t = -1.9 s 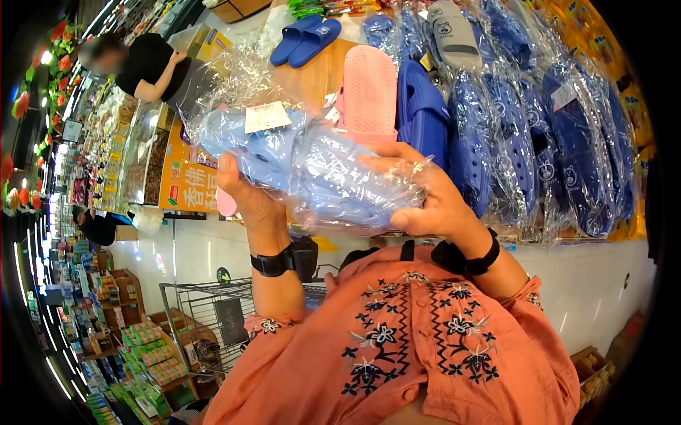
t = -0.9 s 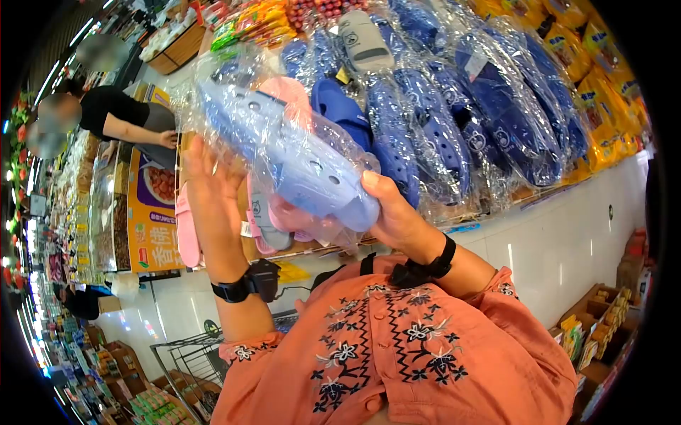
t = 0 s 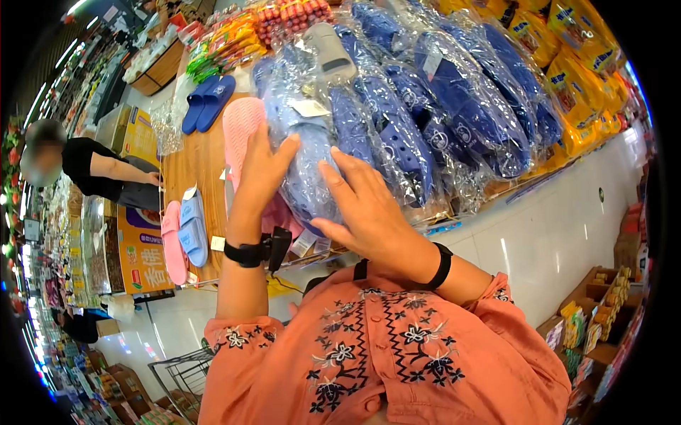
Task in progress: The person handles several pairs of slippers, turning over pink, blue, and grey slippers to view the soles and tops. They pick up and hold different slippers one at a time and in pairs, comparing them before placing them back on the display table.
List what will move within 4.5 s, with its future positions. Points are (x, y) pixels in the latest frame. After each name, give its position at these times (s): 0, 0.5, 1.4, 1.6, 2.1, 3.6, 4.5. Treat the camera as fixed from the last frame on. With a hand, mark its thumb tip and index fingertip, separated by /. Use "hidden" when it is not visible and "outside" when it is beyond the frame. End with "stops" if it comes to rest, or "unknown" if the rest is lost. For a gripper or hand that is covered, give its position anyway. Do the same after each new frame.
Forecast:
light blue slippers in plastic wrap: (304, 154) (318, 161) (315, 156) stops
light blue SMILE slipper with tag: (191, 221) (191, 221) (193, 226) (190, 227) (190, 228) (488, 177) (565, 221)
light blue SMILE slipper: (194, 238) (194, 238) (195, 241) (193, 241) (194, 240) (458, 291) (498, 271)
left hand: (293, 135)/(280, 123) (291, 143)/(268, 127) (191, 238)/(186, 240) (194, 237)/(186, 236) (188, 236)/(184, 237) (437, 299)/(429, 255) (438, 303)/(434, 281)
right hand: (321, 220)/(324, 164) (320, 213)/(322, 176) (221, 248)/(220, 246) (216, 248)/(217, 248) (208, 248)/(212, 251) (552, 217)/(483, 177) (607, 252)/(588, 211)

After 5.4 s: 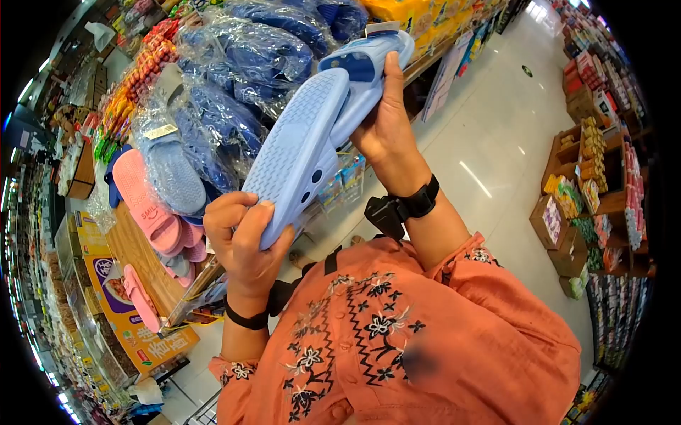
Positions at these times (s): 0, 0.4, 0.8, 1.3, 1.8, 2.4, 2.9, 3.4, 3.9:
light blue SMILE slipper with tag: (367, 74) (349, 93) (327, 93) (257, 92) (152, 140) (169, 97) (129, 161) (145, 175) (145, 175)
light blue SMILE slipper: (297, 154) (309, 155) (300, 155) (258, 159) (168, 139) (170, 123) (135, 180) (150, 196) (150, 196)
left hand: (271, 222)/(266, 207) (302, 217)/(286, 189) (318, 223)/(278, 200) (266, 210)/(222, 174) (159, 177)/(156, 162) (173, 144)/(151, 137) (145, 192)/(116, 192) (125, 255)/(112, 261) (148, 294)/(133, 304)
right hand: (398, 55)/(353, 53) (378, 63)/(328, 68) (356, 72)/(298, 86) (261, 90)/(234, 111) (208, 124)/(206, 123) (193, 103)/(188, 107) (134, 176)/(134, 167) (129, 171)/(130, 164) (97, 208)/(105, 198)

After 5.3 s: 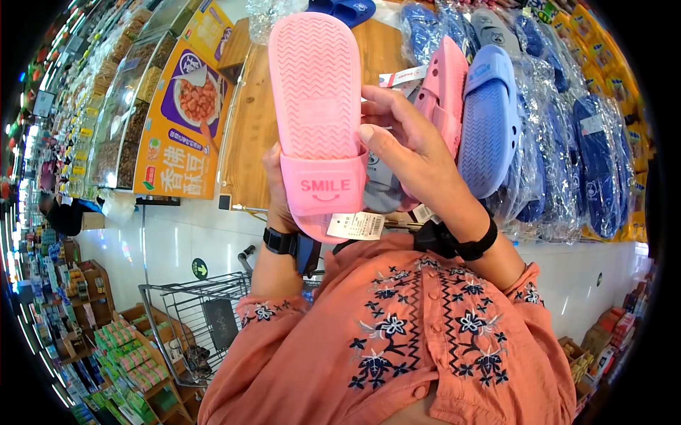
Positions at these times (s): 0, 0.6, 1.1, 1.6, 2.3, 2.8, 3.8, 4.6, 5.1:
pink SMILE slipper pair: (318, 125) (293, 139) (302, 131) (347, 146) (345, 148) (347, 145) (344, 136) (365, 163) (374, 146)
left hand: (265, 139)/(325, 116) (246, 158)/(304, 127) (262, 157)/(311, 123) (277, 132)/(307, 115) (263, 173)/(286, 137) (304, 185)/(297, 135) (360, 210)/(312, 153) (335, 243)/(333, 168) (331, 216)/(343, 157)
right hand: (364, 130)/(358, 93) (342, 131)/(327, 103) (352, 123)/(336, 101) (380, 90)/(333, 98) (380, 91)/(316, 104) (386, 89)/(319, 100) (375, 98)/(321, 113) (371, 112)/(392, 44) (442, 81)/(416, 54)

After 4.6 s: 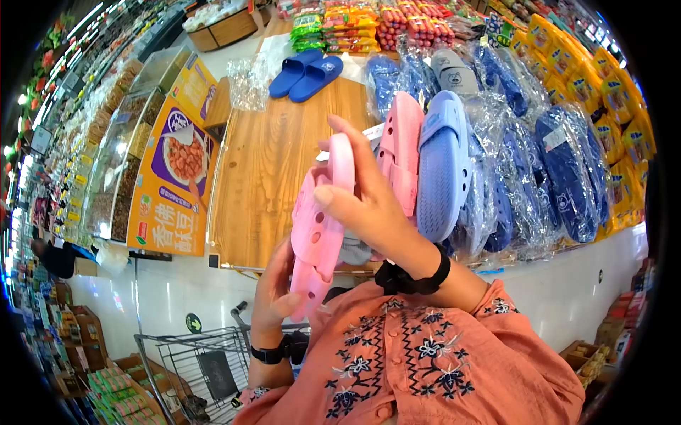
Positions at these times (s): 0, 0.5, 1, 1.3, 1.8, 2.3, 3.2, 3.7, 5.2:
pink SMILE slipper pair: (320, 228) (329, 212) (304, 190) (314, 191) stops
dark blue slippers in plastic wrap: (384, 83) (384, 83) (384, 83) (384, 83) (384, 83) (384, 79) (361, 90) (368, 73) (368, 73)
left hand: (300, 295)/(301, 231) (296, 274)/(309, 221) (303, 209)/(288, 188) (300, 182)/(289, 176) (369, 82)/(358, 89) (387, 90)/(382, 100) (357, 75)/(345, 70) (413, 92)/(397, 104) (404, 82)/(401, 86)
right hand: (314, 192)/(336, 123) (373, 154)/(361, 125) (459, 188)/(423, 159) (515, 186)/(478, 167) (553, 167)/(528, 159) (550, 153)/(529, 152) (539, 151)/(522, 147) (546, 160)/(530, 157) (536, 157)/(522, 155)

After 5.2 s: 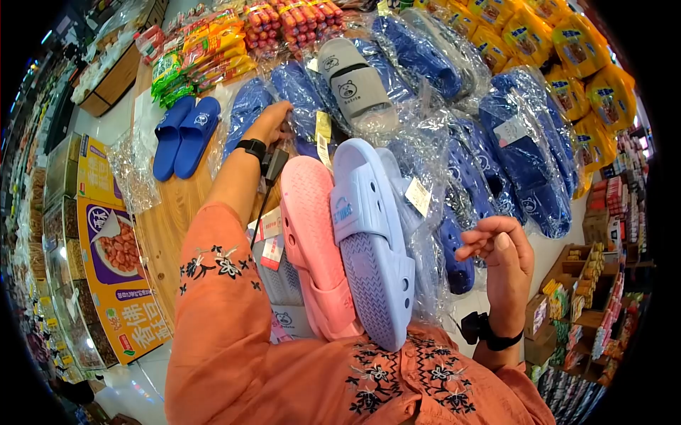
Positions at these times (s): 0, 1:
wrapped dark blue slippers with yellow tag: (302, 104) (248, 103)
left hand: (294, 104)/(293, 109) (237, 100)/(241, 98)

